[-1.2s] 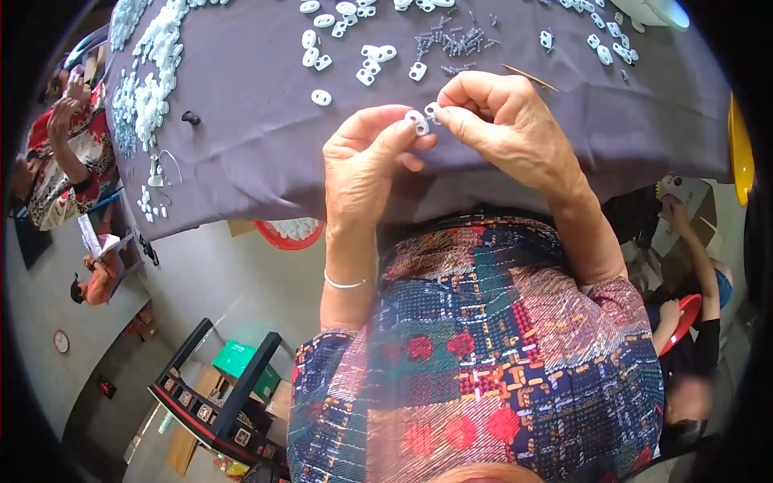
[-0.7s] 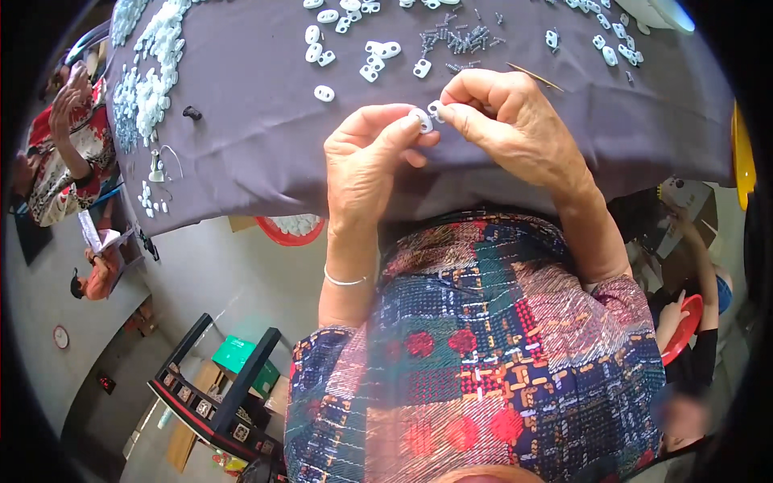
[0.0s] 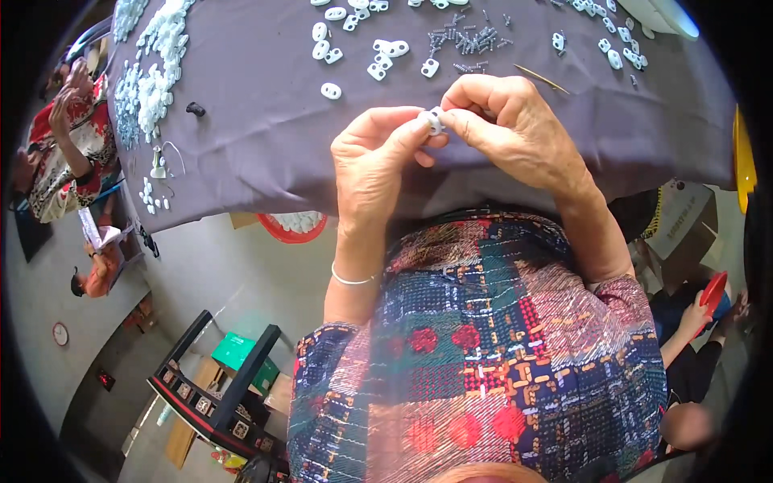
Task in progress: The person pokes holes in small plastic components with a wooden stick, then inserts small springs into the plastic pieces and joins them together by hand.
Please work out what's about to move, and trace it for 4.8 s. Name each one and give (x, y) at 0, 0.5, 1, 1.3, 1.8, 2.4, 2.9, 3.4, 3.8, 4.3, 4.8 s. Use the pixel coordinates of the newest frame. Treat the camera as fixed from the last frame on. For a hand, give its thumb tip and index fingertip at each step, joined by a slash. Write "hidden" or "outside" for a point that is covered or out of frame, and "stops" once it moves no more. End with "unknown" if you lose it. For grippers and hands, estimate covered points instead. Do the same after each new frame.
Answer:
white oval two-hole plastic shell: (431, 122) (431, 120) (428, 119) (421, 109) (423, 111) (436, 114) (437, 120) stops
small white plastic insert with spring: (438, 116) (437, 114) (434, 114) (426, 103) hidden hidden hidden hidden hidden hidden hidden
left hand: (420, 121)/(421, 112) (420, 120)/(418, 109) (418, 119)/(416, 109) (411, 110)/(409, 102) (400, 110)/(402, 104) (413, 114)/(420, 111) (417, 119)/(426, 120) (419, 122)/(427, 123) (417, 124)/(424, 123) stops
right hand: (448, 113)/(445, 117) (445, 112)/(444, 117) (438, 111)/(438, 117) (429, 105)/(432, 104) (431, 127)/(434, 93) (443, 123)/(445, 108) (444, 130)/(450, 115) (444, 134)/(449, 124) (443, 139)/(443, 127) (444, 138)/(444, 126) (445, 125)/(441, 111)

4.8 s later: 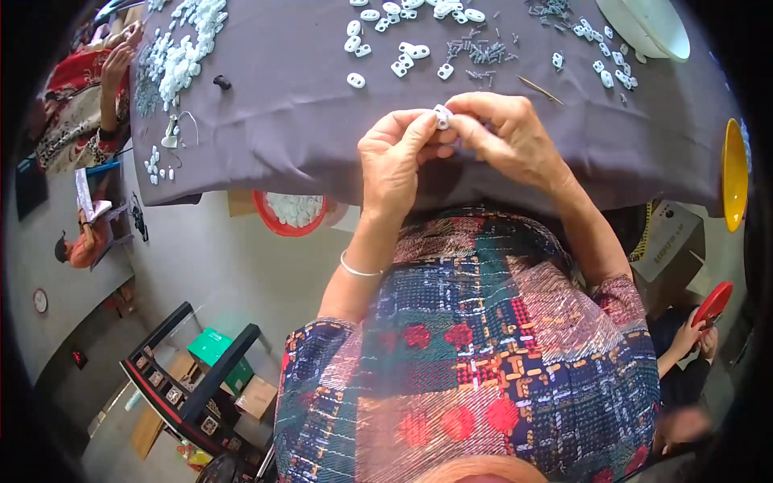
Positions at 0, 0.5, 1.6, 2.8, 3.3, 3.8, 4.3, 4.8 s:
white oval two-hole plastic shell: (441, 117) (432, 115) (394, 88) stops
white oval two-hole plastic shell: (355, 80) (355, 80) (355, 80) (355, 80) (358, 84) (377, 79) (405, 92) (435, 106)
left hand: (427, 116)/(434, 114) (424, 108)/(428, 112) (450, 108)/(450, 107) (413, 104)/(404, 99) (367, 93)/(349, 82) (374, 85)/(371, 81) (416, 118)/(412, 108) (416, 108)/(423, 105)
right hand: (452, 121)/(449, 110) (463, 96)/(459, 107) (466, 102)/(461, 108) (468, 93)/(465, 100) (464, 95)/(463, 104) (465, 97)/(464, 106) (463, 95)/(461, 102) (465, 100)/(465, 108)

